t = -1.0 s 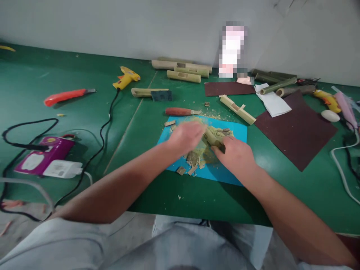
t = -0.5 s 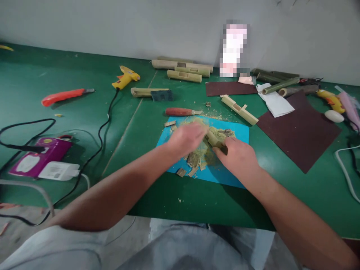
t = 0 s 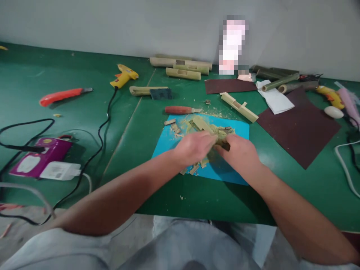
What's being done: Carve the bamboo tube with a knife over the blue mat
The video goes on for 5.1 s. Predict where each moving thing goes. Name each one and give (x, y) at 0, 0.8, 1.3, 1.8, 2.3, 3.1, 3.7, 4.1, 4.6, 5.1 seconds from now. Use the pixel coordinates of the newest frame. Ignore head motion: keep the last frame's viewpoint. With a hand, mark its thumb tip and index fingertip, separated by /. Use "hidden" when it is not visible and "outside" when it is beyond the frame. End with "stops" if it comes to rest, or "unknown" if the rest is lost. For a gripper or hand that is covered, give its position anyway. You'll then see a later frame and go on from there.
bamboo tube with carved slot: (210, 133) (213, 132) (211, 133) (210, 132) (215, 135) (217, 136) (216, 134) (215, 134) (211, 131) (210, 130)
small folded sandpaper piece: hidden (193, 120) hidden hidden hidden hidden (199, 123) (199, 127) (198, 124) (197, 122)
left hand: (209, 136)/(212, 135) (203, 126)/(202, 129) (207, 133)/(210, 133) unknown

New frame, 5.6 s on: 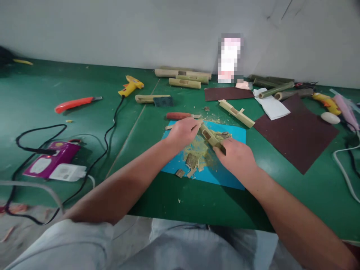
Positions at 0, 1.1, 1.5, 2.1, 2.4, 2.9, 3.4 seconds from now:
small folded sandpaper piece: (195, 127) (195, 129) (194, 129) (199, 133) (199, 136) (196, 136) (191, 125)

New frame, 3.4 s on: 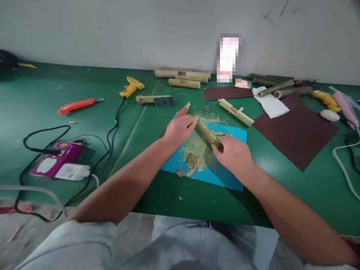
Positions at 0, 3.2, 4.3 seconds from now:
small folded sandpaper piece: (191, 124) hidden (194, 131)
left hand: (198, 126)/(201, 126) (202, 134)/(205, 132) (198, 129)/(203, 126)

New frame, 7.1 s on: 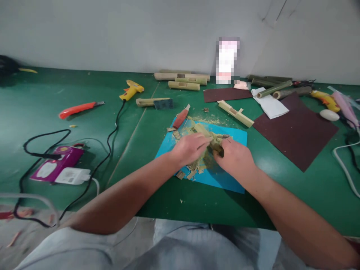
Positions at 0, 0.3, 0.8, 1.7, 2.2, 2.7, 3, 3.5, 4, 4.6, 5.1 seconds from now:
small folded sandpaper piece: (201, 146) (205, 150) (204, 146) (195, 134) (197, 135) (199, 137) (200, 138) (185, 124) stops
left hand: (205, 137)/(209, 135) (207, 139)/(211, 138) (212, 145)/(217, 143) (200, 132)/(203, 131) (200, 130)/(201, 131) unknown
right hand: (218, 150)/(221, 150) (218, 149)/(221, 150) (216, 151)/(220, 148) (215, 151)/(219, 152) (214, 151)/(219, 152) (215, 152)/(219, 153) (214, 152)/(219, 153) (220, 149)/(221, 148) (218, 150)/(222, 149) (212, 155)/(218, 156) (212, 155)/(218, 155)

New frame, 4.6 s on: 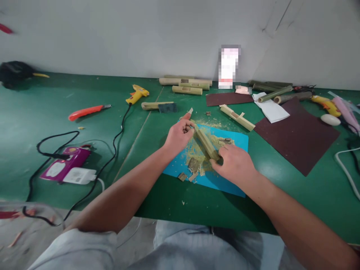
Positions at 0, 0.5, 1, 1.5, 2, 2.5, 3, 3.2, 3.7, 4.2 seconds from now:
left hand: (193, 130)/(194, 128) (195, 131)/(195, 130) (195, 130)/(196, 128) (196, 131)/(199, 123) stops

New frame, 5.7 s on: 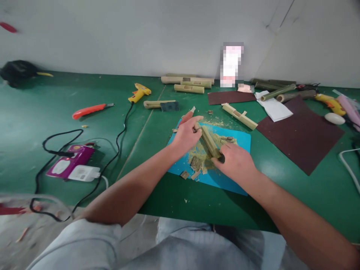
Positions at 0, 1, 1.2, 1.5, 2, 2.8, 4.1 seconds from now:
small folded sandpaper piece: (196, 127) (196, 132) (196, 133) (199, 135) (194, 131) (208, 151) (198, 134)
left hand: (200, 131)/(205, 120) (201, 134)/(203, 128) (203, 133)/(202, 134) (204, 137)/(205, 134) (200, 129)/(203, 128) (210, 147)/(216, 144) (201, 133)/(205, 130)

